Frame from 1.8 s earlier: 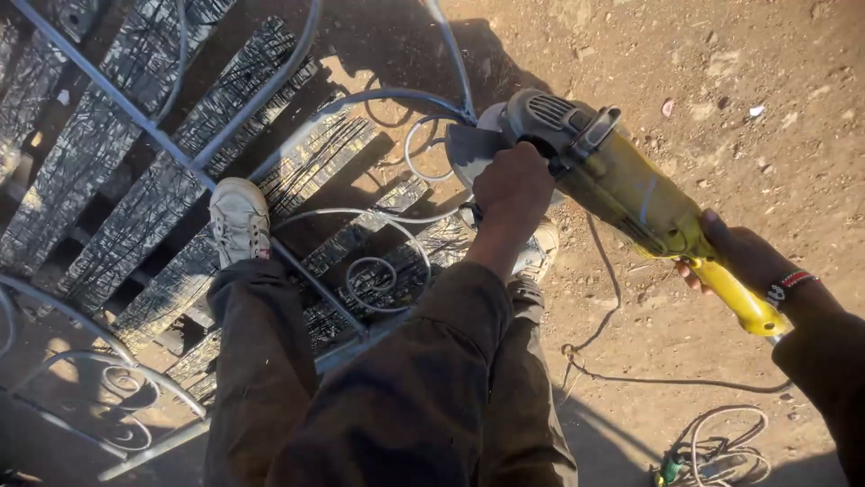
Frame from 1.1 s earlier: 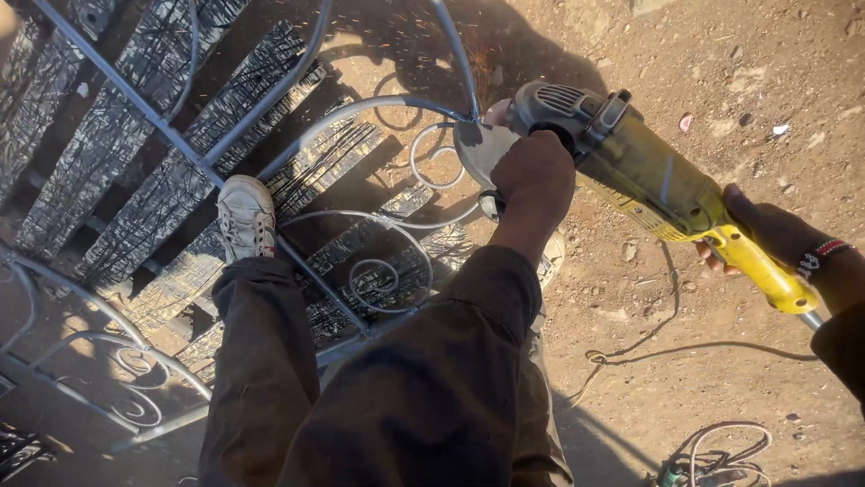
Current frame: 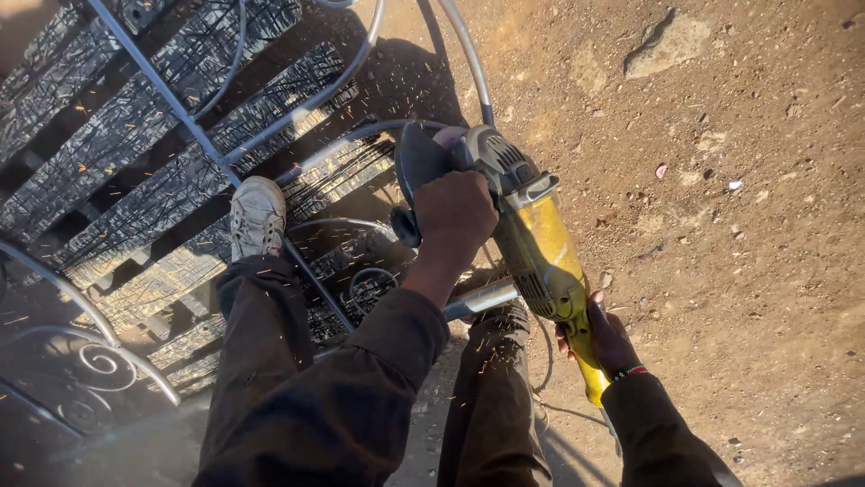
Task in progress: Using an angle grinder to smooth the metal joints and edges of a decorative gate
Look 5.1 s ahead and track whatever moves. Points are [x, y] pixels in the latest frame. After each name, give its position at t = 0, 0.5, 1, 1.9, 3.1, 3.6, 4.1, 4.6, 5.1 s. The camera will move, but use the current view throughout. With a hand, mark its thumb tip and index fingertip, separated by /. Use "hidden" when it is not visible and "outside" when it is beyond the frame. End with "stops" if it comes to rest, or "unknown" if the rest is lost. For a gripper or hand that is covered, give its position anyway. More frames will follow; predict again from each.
yellow angle grinder: [531, 237] [570, 256] [526, 276] [525, 270] [516, 266] [520, 257] [578, 267] [593, 359] [551, 367]
left hand: [482, 190]/[472, 199] [506, 238]/[495, 240] [464, 257]/[458, 248] [471, 246]/[460, 244] [458, 258]/[452, 250] [462, 254]/[450, 249] [521, 247]/[505, 225] [556, 312]/[540, 308] [507, 321]/[477, 328]
right hand: [588, 290]/[558, 325] [630, 326]/[616, 351] [576, 348]/[570, 366] [568, 338]/[541, 362] [569, 336]/[570, 349] [579, 323]/[585, 330] [629, 339]/[601, 367] [639, 432]/[596, 450] [585, 431]/[566, 460]

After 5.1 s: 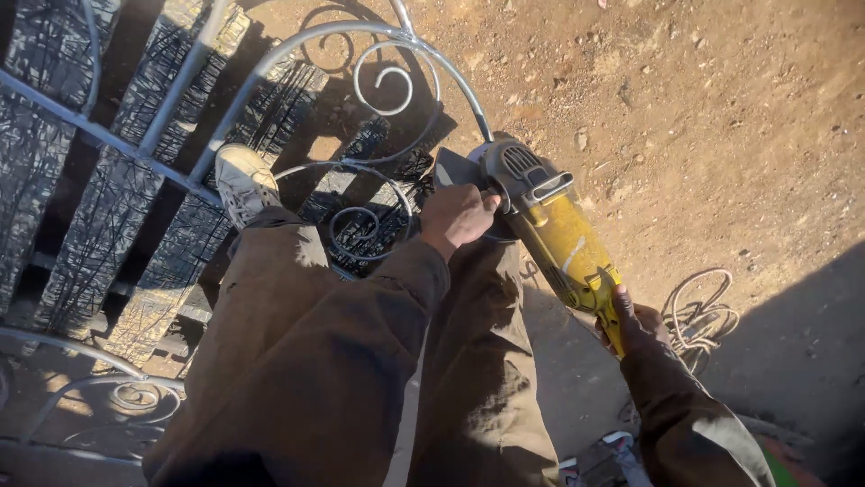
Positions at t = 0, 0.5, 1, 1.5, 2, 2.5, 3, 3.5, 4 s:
yellow angle grinder: [557, 230] [527, 270] [550, 262] [550, 250] [580, 241] [615, 217] [601, 242] [555, 264] [547, 266]
left hand: [498, 196]/[472, 217] [483, 241]/[456, 248] [500, 241]/[477, 239] [492, 235]/[470, 231] [527, 224]/[507, 229] [573, 182]/[559, 196] [560, 215]/[535, 225] [498, 255]/[477, 258] [492, 254]/[471, 260]
right hand: [607, 280]/[596, 316] [561, 334]/[544, 341] [583, 323]/[571, 327] [608, 313]/[594, 319] [641, 294]/[619, 330] [689, 255]/[663, 302] [669, 286]/[636, 324] [613, 315]/[591, 335] [597, 311]/[578, 325]

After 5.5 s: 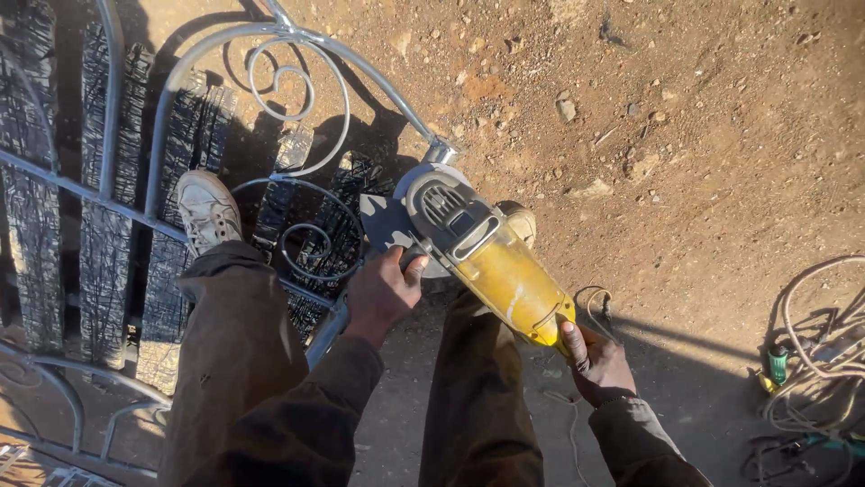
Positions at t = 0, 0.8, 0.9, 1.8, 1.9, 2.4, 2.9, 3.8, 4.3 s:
yellow angle grinder: [493, 265] [483, 252] [481, 249] [338, 185] [344, 198] [377, 195] [364, 193] [390, 200] [406, 187]
left hand: [423, 260]/[402, 273] [408, 241]/[392, 256] [404, 239]/[391, 250] [326, 100]/[328, 87] [336, 118]/[344, 104] [359, 118]/[348, 103] [341, 117]/[346, 89] [355, 116]/[348, 100] [375, 104]/[376, 90]
right hand: [566, 326]/[556, 339] [561, 324]/[568, 368] [560, 316]/[569, 360] [299, 264]/[261, 258] [300, 267]/[274, 255] [347, 273]/[313, 271] [331, 283]/[317, 270] [384, 294]/[345, 303] [389, 288]/[362, 302]

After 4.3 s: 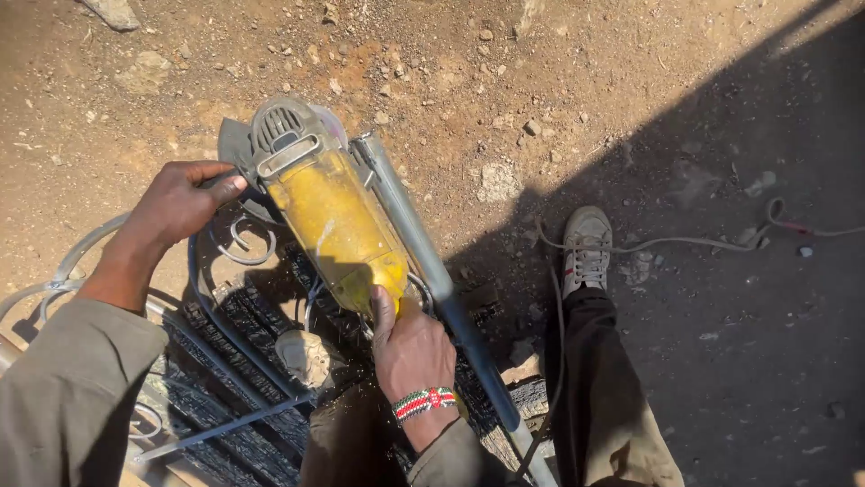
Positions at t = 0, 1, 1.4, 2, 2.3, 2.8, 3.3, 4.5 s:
yellow angle grinder: [322, 206] [353, 246] [356, 247] [362, 267] [359, 273] [357, 261] [348, 254] [365, 273]
left hand: [241, 183]/[243, 174] [277, 243]/[265, 226] [277, 244]/[268, 225] [282, 247]/[262, 280] [294, 264]/[276, 239] [285, 244]/[270, 225] [274, 238]/[260, 216] [278, 264]/[282, 267]
right hand: [378, 293]/[396, 324] [425, 329]/[435, 334] [432, 326]/[438, 328] [411, 336]/[389, 340] [406, 336]/[385, 342] [408, 332]/[399, 350] [405, 327]/[394, 340] [430, 329]/[403, 362]

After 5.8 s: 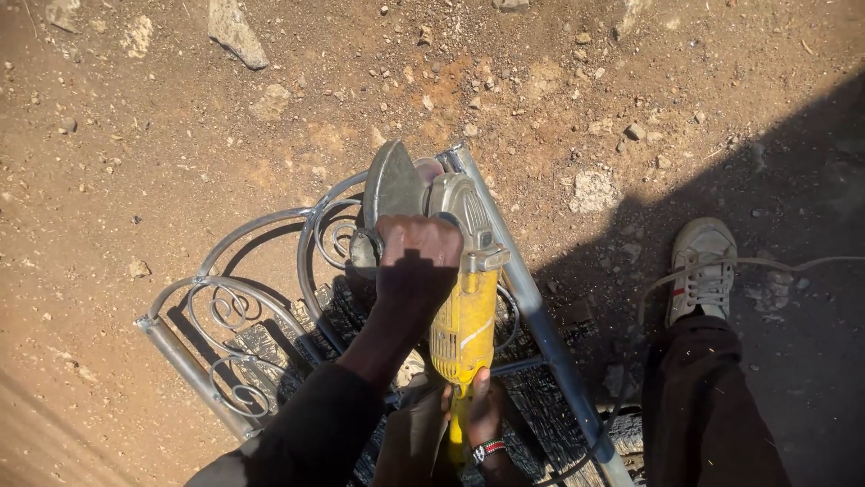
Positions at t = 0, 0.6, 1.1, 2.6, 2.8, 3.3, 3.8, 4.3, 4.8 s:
yellow angle grinder: [462, 291] [471, 277] [427, 251] [477, 92] [561, 124] [563, 131] [552, 129] [564, 136] [630, 115]
left hand: [430, 241]/[445, 229] [411, 243]/[414, 263] [358, 225]/[345, 207] [438, 186]/[436, 208] [531, 212]/[539, 237] [493, 209]/[518, 233] [499, 216]/[522, 228] [497, 214]/[505, 238] [554, 179]/[540, 204]
right hand: [492, 371]/[445, 395] [498, 358]/[468, 393] [456, 346]/[470, 351] [595, 72]/[666, 43] [732, 81]/[747, 23] [737, 102]/[744, 58] [740, 80]/[762, 26] [717, 106]/[770, 62] [773, 111]/[801, 96]

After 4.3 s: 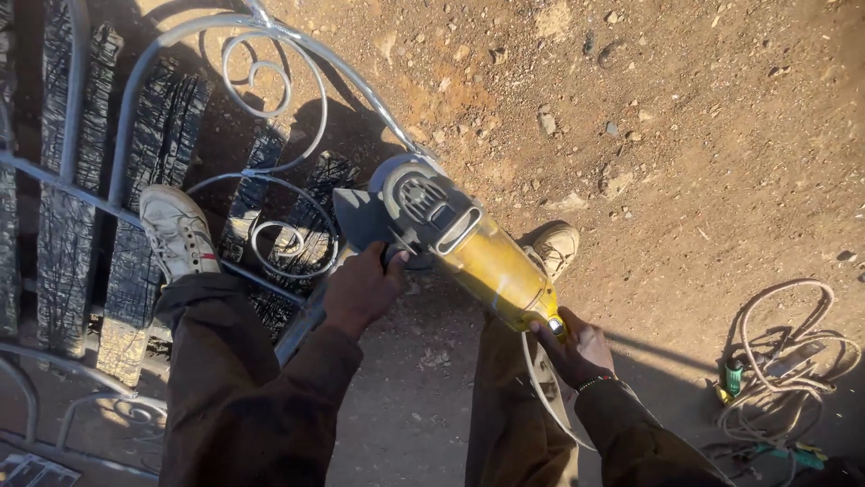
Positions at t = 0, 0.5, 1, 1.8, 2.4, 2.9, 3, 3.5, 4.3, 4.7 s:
yellow angle grinder: [476, 252] [502, 272] [496, 263] [510, 259] [502, 262] [500, 259] [496, 258] [490, 261] [499, 252] [491, 254]
left hand: [406, 254]/[385, 254] [446, 262]/[423, 260] [448, 262]/[420, 264] [461, 255]/[438, 258] [459, 261]/[430, 255] [449, 269]/[425, 248] [448, 270]/[424, 248] [444, 274]/[421, 251] [448, 259]/[433, 235] [447, 263]/[430, 241]
right hand: [527, 323]/[552, 319] [532, 335]/[540, 331] [527, 325]/[532, 321] [536, 320]/[540, 316] [536, 317]/[538, 316] [520, 322]/[536, 307] [518, 321]/[535, 301] [513, 323]/[531, 300] [516, 323]/[531, 300] [512, 326]/[523, 306]

